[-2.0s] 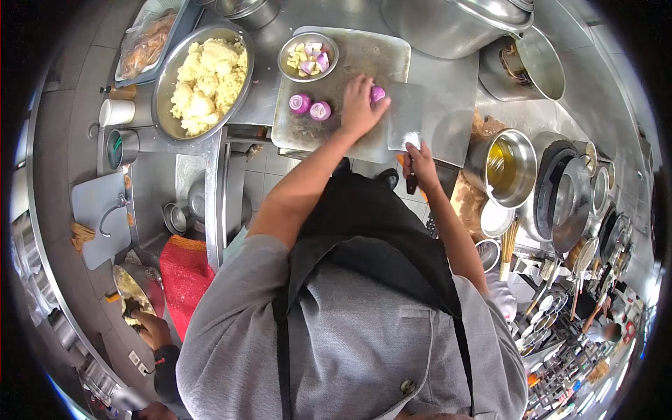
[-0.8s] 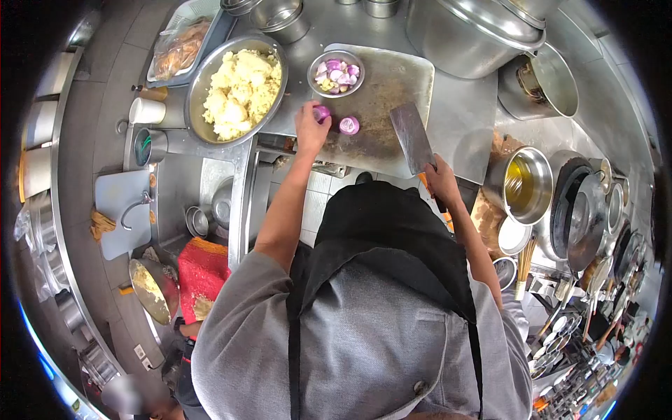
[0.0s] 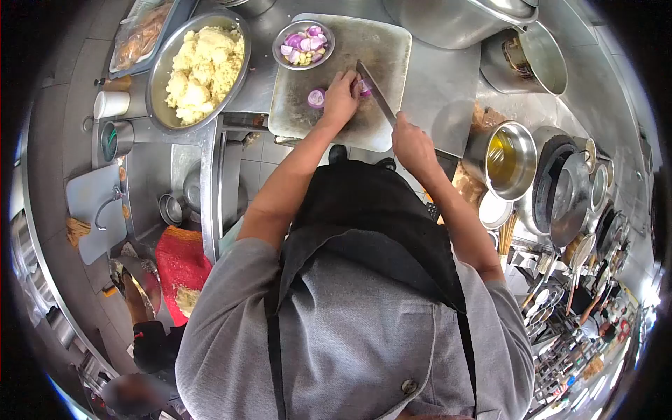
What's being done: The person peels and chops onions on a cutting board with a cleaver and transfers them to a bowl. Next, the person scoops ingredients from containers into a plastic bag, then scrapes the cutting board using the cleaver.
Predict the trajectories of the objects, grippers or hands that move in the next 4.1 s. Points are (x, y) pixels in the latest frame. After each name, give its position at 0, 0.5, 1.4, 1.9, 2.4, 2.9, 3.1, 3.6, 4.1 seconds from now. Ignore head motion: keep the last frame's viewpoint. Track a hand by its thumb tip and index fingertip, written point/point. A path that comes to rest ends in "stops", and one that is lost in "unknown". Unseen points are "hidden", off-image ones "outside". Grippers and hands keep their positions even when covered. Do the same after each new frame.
cleaver with dark handle: (378, 96) (386, 93) (369, 99) (361, 98) (379, 91) (384, 105) (373, 99) (368, 96) (366, 99)
peeled red onion: (362, 88) (364, 96) (359, 98) (355, 98) (360, 93) (344, 62) (350, 97) (358, 99) (356, 101)
left hand: (359, 84)/(356, 77) (361, 102)/(358, 87) (356, 97)/(355, 93) (351, 98)/(350, 95) (356, 96)/(355, 88) (352, 59)/(342, 53) (355, 96)/(347, 90) stops
right hand: (399, 129)/(400, 125) (402, 120)/(407, 115) (390, 129)/(392, 125) (382, 128)/(386, 124) (391, 123)/(397, 122) (400, 131)/(403, 130) (389, 125)/(394, 122) (393, 131)/(393, 127) (388, 130)/(392, 127)

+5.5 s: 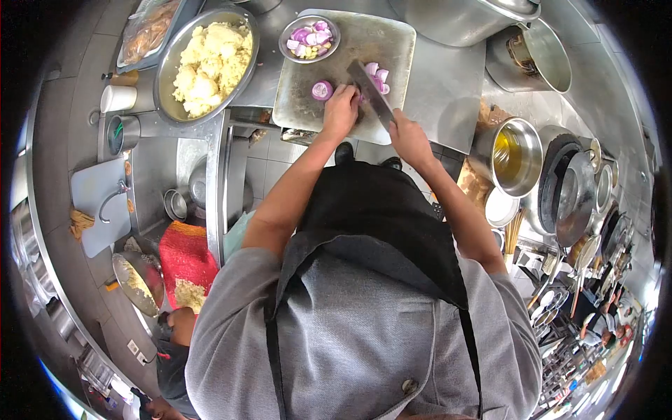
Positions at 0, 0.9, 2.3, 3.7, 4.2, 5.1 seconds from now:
cleaver with dark handle: (372, 94) (368, 109) (353, 94) (348, 101) stops
peeled red onion: (322, 91) (327, 92) (331, 93) (339, 107) (337, 107) (334, 101)
left hand: (355, 96)/(356, 93) (336, 94)/(322, 80) (333, 95)/(332, 88) (333, 108)/(334, 103) stops
right hand: (391, 123)/(396, 119) (388, 133)/(392, 128) (371, 109)/(374, 98) (374, 130)/(376, 125) (369, 131)/(372, 124) (371, 126)/(374, 117)

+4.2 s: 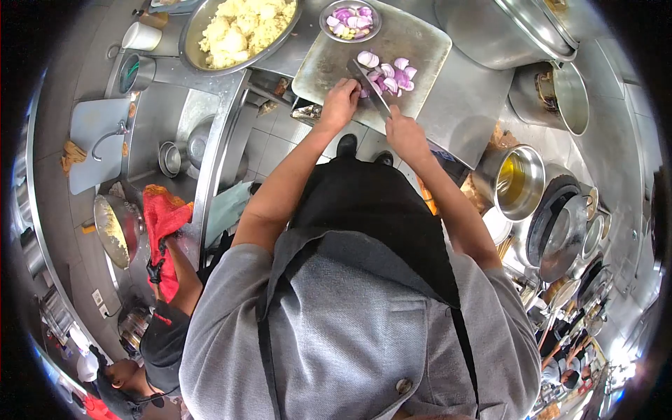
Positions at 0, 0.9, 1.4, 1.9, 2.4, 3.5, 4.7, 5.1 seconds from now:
cleaver with dark handle: (370, 89) (373, 86) (399, 92) (380, 95) (377, 94) (368, 86) (425, 98) (424, 95)
peeled red onion: (362, 91) (360, 85) (366, 61) (345, 69) (362, 90) (359, 93) hidden hidden
left hand: (357, 93)/(357, 89) (356, 89)/(355, 85) (360, 72)/(361, 64) (348, 71)/(343, 64) (361, 93)/(362, 85) (355, 94)/(355, 90) (359, 54)/(380, 66) (351, 42)/(378, 53)
right hand: (388, 121)/(393, 115) (391, 117)/(396, 110) (409, 123)/(414, 122) (397, 121)/(402, 119) (394, 126)/(398, 122) (386, 115)/(392, 108) (433, 123)/(432, 127) (430, 117)/(430, 124)

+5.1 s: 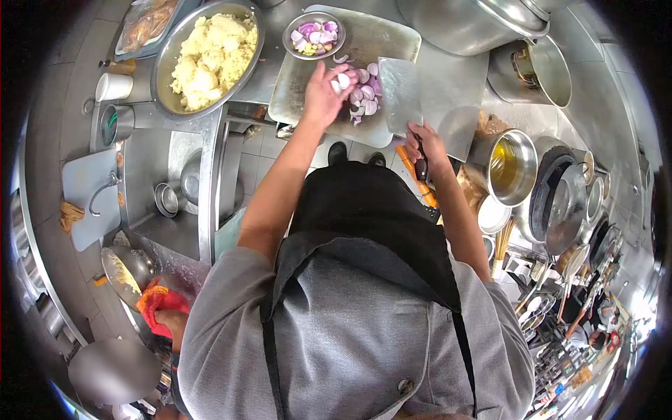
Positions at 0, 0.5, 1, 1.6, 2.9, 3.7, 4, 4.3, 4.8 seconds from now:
cleaver with dark handle: (402, 102) (382, 110) (350, 58) (378, 77) (394, 85) (397, 115) (389, 112) (371, 106) (371, 58)
pile of chopped red onion: (363, 90) (352, 70) (323, 28) (315, 33) hidden hidden hidden hidden hidden
left hand: (318, 62)/(348, 67) (380, 88)/(371, 78) (334, 30)/(331, 24) (352, 70)/(336, 50) (335, 22)/(334, 16) (370, 83)/(366, 61) (382, 104)/(369, 76) (368, 89)/(364, 78) (320, 16)/(321, 9)
right hand: (411, 124)/(413, 130) (382, 131)/(382, 135) (352, 76)/(356, 81) (395, 104)/(399, 103) (403, 108)/(404, 117) (396, 136)/(392, 141) (388, 132)/(387, 137) (363, 132)/(362, 137) (371, 85)/(372, 89)

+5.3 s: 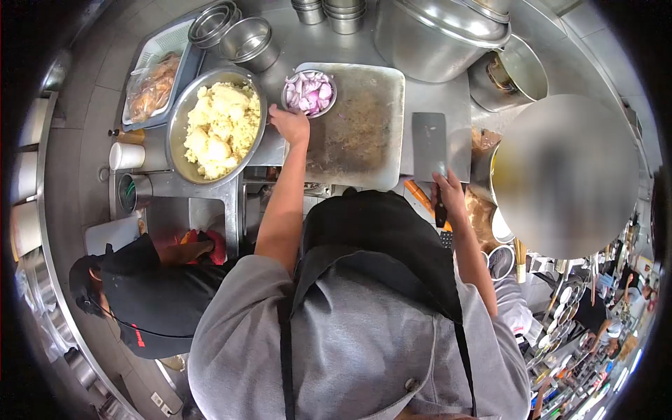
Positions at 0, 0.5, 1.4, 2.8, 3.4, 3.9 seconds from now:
cleaver with dark handle: (430, 150) (463, 170) (467, 154) (405, 140) (405, 129) (370, 105)
small steel bowl of onion pieces: (309, 93) (397, 108) (427, 118) stops
left hand: (292, 108)/(276, 104) (372, 110)/(369, 103) (348, 85)/(345, 81) (318, 221)/(312, 218) (328, 165)/(342, 164) (331, 164)/(327, 172)
right hand: (436, 173)/(436, 177) (463, 194)/(461, 196) (467, 174)/(468, 180) (420, 161)/(419, 159) (414, 153)/(418, 154) (377, 119)/(377, 122)

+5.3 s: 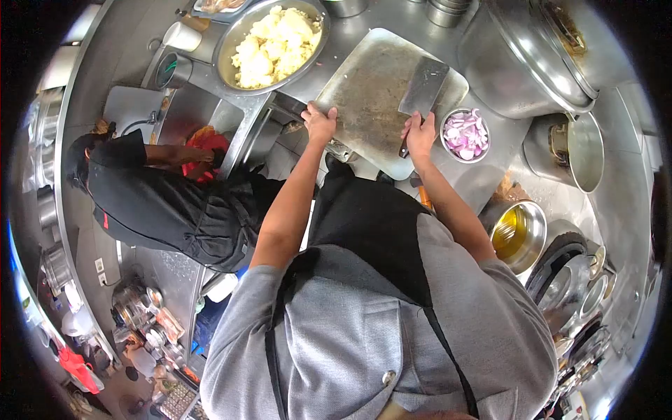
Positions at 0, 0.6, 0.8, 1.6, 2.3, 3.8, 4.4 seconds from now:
cleaver with dark handle: (422, 91) (423, 90) (423, 90) (425, 92) (420, 87) (399, 81) (361, 120)
left hand: (335, 109)/(306, 102) (336, 110)/(309, 101) (335, 110)/(310, 101) (335, 110)/(310, 100) (336, 112)/(308, 104) (344, 124)/(355, 127) (305, 206)/(312, 199)
right hand: (415, 111)/(416, 116) (415, 112)/(416, 117) (414, 111)/(415, 116) (415, 112)/(417, 119) (415, 117)/(425, 111) (394, 129)/(405, 115) (321, 198)/(319, 194)

